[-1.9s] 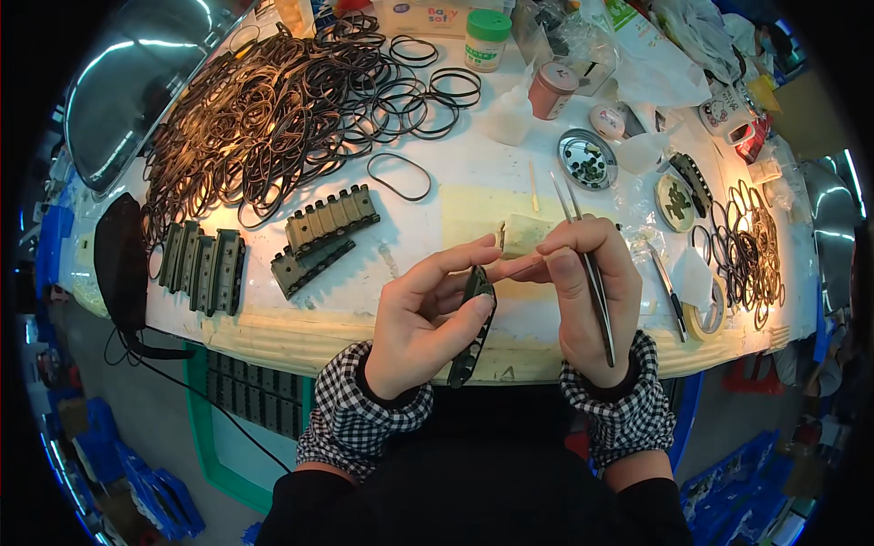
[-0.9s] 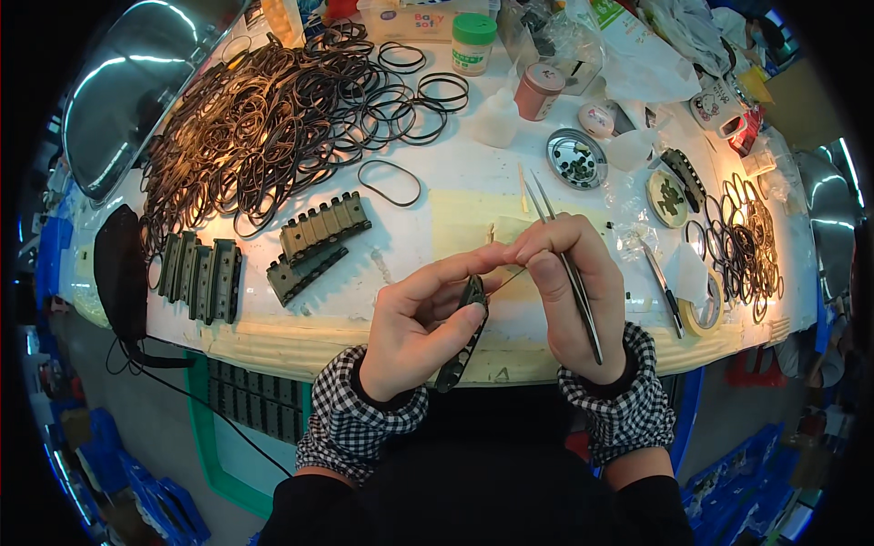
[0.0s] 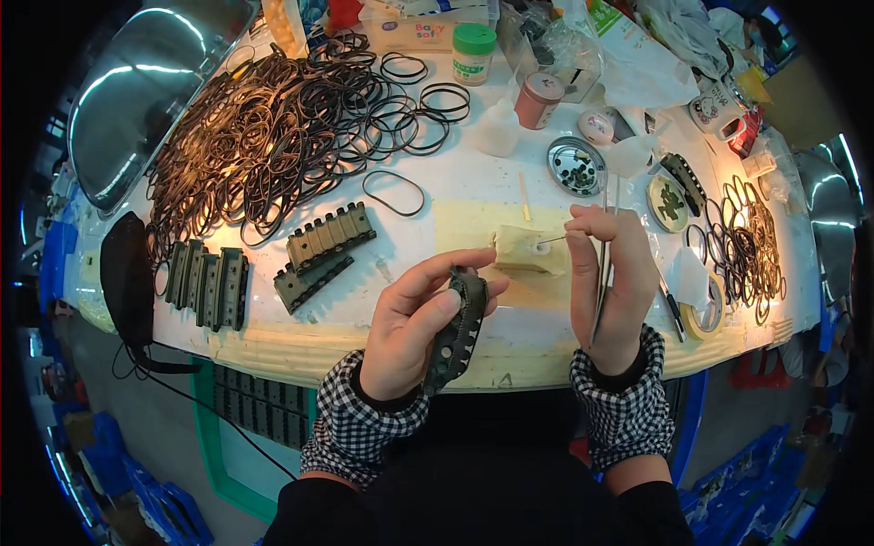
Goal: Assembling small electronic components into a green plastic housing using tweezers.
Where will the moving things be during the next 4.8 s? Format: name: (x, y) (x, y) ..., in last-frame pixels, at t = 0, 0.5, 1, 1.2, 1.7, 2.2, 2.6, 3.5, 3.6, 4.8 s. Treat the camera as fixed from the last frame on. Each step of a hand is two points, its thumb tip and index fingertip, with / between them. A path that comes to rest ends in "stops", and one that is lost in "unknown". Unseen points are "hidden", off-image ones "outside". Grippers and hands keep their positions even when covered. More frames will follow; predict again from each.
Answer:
green plastic toy tank chassis: (456, 328) (463, 337) (465, 348) (466, 348) (488, 323) (470, 323) (469, 327) (482, 326) stops
metal tweezers: (605, 266) (550, 299) (557, 312) (559, 311) (558, 307) (551, 310) (548, 313) (542, 318) (542, 322) (601, 266)
left hand: (455, 292)/(477, 250) (469, 323)/(463, 275) (477, 337)/(473, 315) (480, 339)/(478, 321) (485, 333)/(490, 312) (476, 325)/(474, 303) (472, 325)/(469, 305) (475, 326)/(473, 312) (474, 325)/(473, 312) (455, 321)/(458, 307)
right hand: (567, 233)/(576, 228) (513, 304)/(510, 280) (507, 325)/(511, 305) (510, 328)/(513, 304) (516, 321)/(513, 293) (503, 318)/(511, 297) (498, 321)/(505, 299) (492, 326)/(504, 301) (494, 326)/(504, 301) (567, 235)/(571, 218)

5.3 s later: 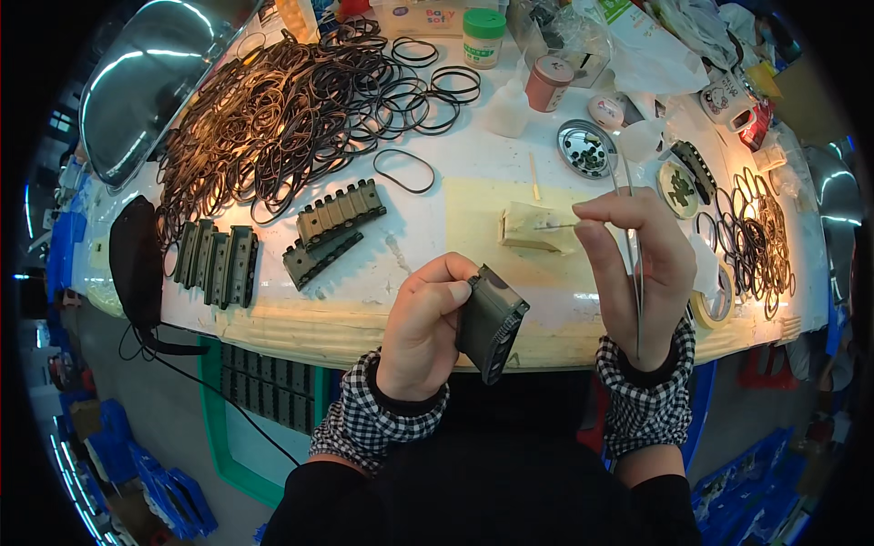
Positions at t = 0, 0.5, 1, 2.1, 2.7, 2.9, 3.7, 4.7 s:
green plastic toy tank chassis: (490, 322) (497, 328) (498, 328) (497, 303) (499, 304) (497, 306) (502, 305) (480, 278)
metal tweezers: (635, 259) (588, 269) (616, 267) (560, 311) (563, 307) (561, 307) (580, 299) (602, 267)
thin glue applicator needle: (563, 227) (541, 248) (518, 272) (566, 221) stops
left hand: (454, 280)/(479, 284) (468, 291)/(483, 288) (467, 294)/(485, 294) (495, 313)/(492, 296) (496, 317)/(495, 298) (494, 320)/(493, 301) (476, 310)/(471, 288) (459, 303)/(450, 277)
right hand: (571, 231)/(586, 219) (527, 264)/(532, 261) (568, 238)/(565, 249) (522, 308)/(520, 282) (520, 307)/(520, 287) (521, 305)/(520, 287) (525, 282)/(531, 278) (554, 244)/(555, 225)

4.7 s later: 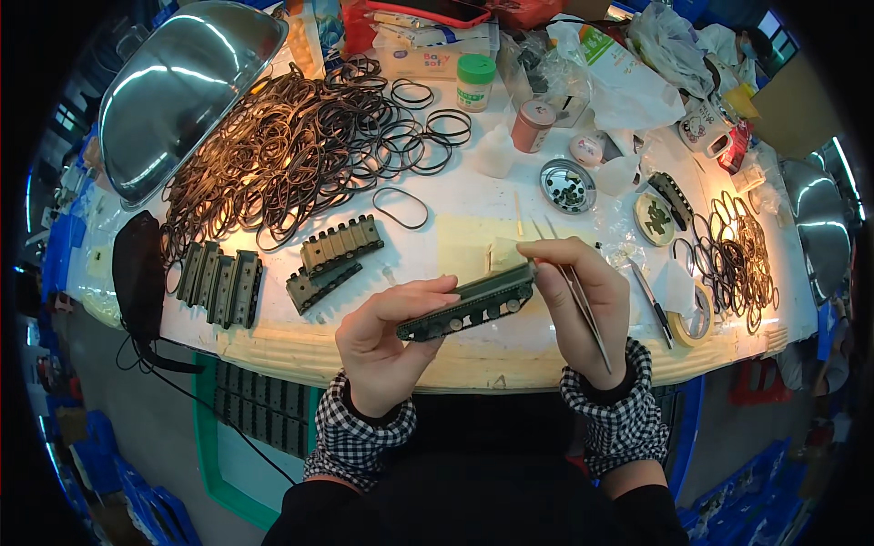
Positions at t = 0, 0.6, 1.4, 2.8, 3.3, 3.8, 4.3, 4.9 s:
green plastic toy tank chassis: (467, 304) (462, 298) (435, 296) (460, 320) (469, 324) (488, 303) (490, 306) (484, 312)
metal tweezers: (575, 292) (577, 301) (536, 314) (532, 333) (536, 338) (539, 326) (540, 328) (558, 307)
left hand: (448, 327)/(441, 304) (437, 323)/(436, 298) (442, 306)/(445, 292) (469, 330)/(471, 304) (478, 339)/(478, 314) (468, 328)/(449, 292) (466, 323)/(455, 295) (443, 311)/(446, 261)
right hand: (532, 273)/(532, 257) (530, 283)/(534, 259) (488, 317)/(500, 286) (496, 316)/(500, 291) (482, 329)/(493, 284) (490, 316)/(504, 290) (492, 316)/(503, 289) (494, 296)/(492, 275)

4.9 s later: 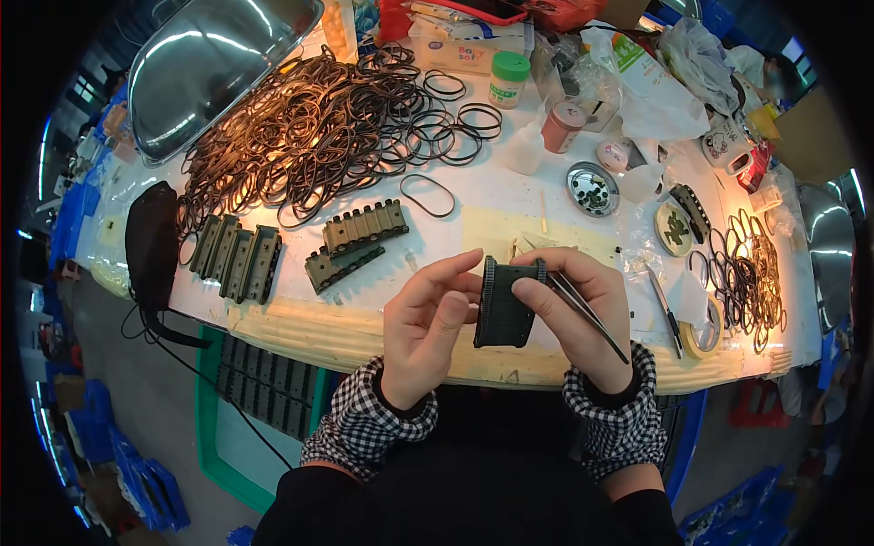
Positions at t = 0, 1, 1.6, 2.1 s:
green plastic toy tank chassis: (507, 303) (521, 279) (520, 284) (514, 300)
metal tweezers: (579, 303) (590, 291) (592, 293) (601, 293)
left hand: (467, 298)/(473, 250) (491, 319)/(472, 312) (487, 317)/(484, 283) (490, 330)/(497, 291)
right hand: (518, 288)/(517, 268) (532, 268)/(537, 243) (535, 271)/(536, 244) (538, 259)/(520, 247)

